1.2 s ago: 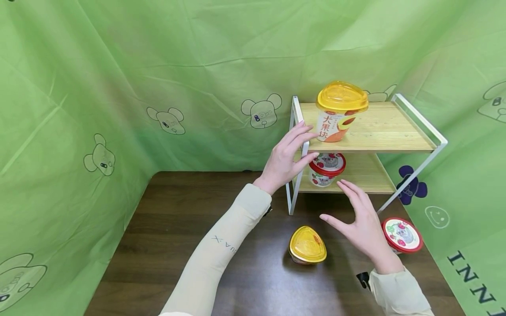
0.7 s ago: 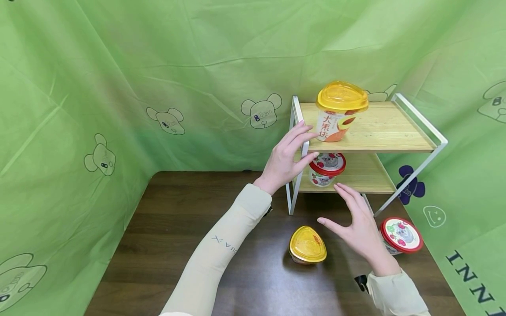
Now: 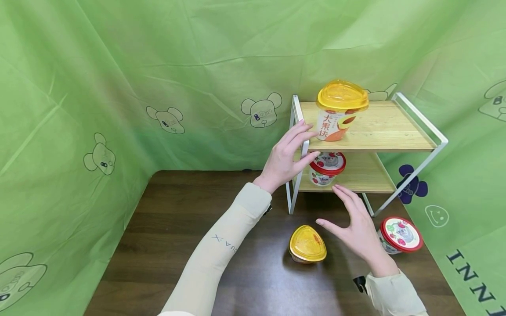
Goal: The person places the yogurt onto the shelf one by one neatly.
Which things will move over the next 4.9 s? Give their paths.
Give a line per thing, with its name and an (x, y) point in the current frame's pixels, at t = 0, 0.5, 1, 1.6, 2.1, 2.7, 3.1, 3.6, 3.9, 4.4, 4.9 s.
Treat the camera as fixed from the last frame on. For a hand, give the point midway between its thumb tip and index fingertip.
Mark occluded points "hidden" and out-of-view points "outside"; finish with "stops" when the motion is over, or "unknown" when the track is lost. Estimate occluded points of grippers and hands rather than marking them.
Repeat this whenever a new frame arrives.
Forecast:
right hand: (332, 206) (330, 209) (324, 214) (319, 220) (314, 225) (311, 230) (310, 233) (309, 237) (307, 239) stops

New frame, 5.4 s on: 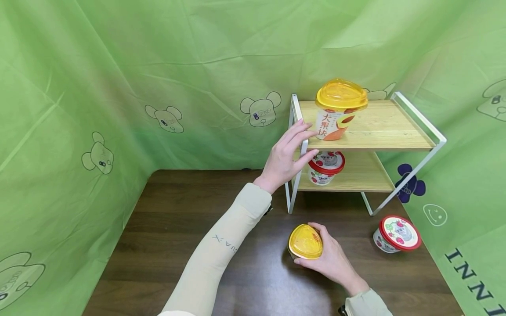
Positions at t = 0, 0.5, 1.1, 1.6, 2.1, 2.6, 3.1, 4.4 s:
yellow-lidded peach yogurt cup: (305, 243) (305, 243) (305, 242) (305, 241) (305, 240) (306, 237) (307, 234) (313, 226)
right hand: (308, 244) (308, 243) (308, 243) (307, 242) (307, 241) (308, 238) (309, 235) (317, 225)

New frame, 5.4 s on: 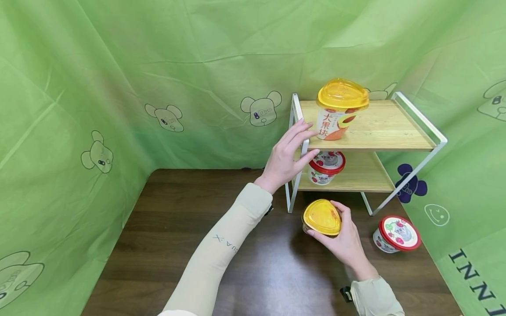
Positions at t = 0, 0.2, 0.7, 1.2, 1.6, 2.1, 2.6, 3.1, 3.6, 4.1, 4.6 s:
yellow-lidded peach yogurt cup: (321, 219) (323, 217) (327, 215) (333, 211) (335, 208) (337, 205) (341, 201) (346, 197) (352, 194) (361, 190) (367, 185)
right hand: (328, 219) (329, 217) (334, 214) (340, 210) (342, 206) (344, 202) (348, 198) (354, 194) (360, 192) (368, 188) (375, 182)

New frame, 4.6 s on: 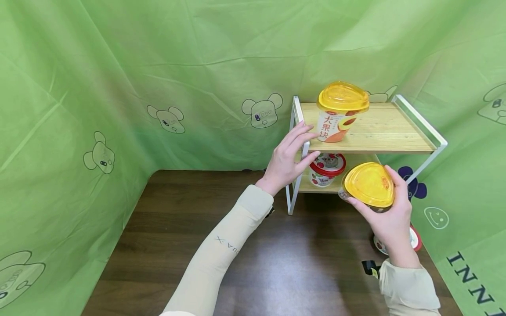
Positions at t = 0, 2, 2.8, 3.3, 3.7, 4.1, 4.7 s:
yellow-lidded peach yogurt cup: (368, 187) (394, 166) (402, 158) (406, 152) (406, 147) (410, 144) (410, 138)
right hand: (375, 184) (406, 163) (414, 152) (418, 144) (419, 139) (422, 136) (422, 130)

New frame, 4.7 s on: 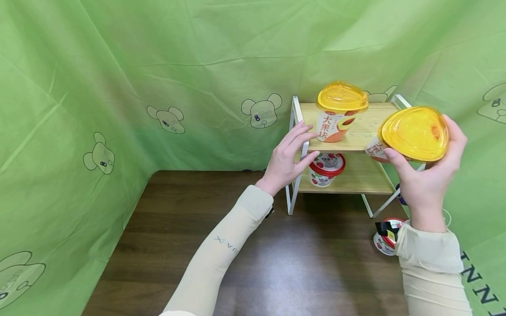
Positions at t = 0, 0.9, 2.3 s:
yellow-lidded peach yogurt cup: (409, 138) (411, 131) (418, 118)
right hand: (421, 130) (425, 124) (432, 111)

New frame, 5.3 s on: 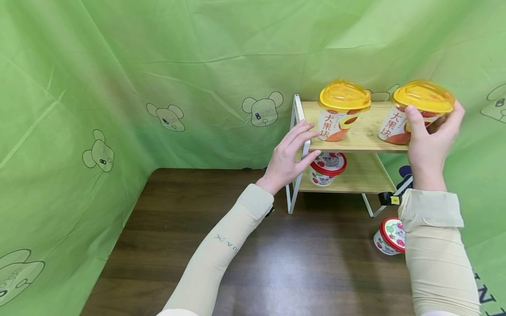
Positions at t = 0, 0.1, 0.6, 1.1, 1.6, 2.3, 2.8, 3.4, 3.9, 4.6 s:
right hand: (435, 97) (435, 97) (434, 98) (433, 97) (435, 100) (439, 109) (439, 116) (438, 127) (439, 137) (444, 149)

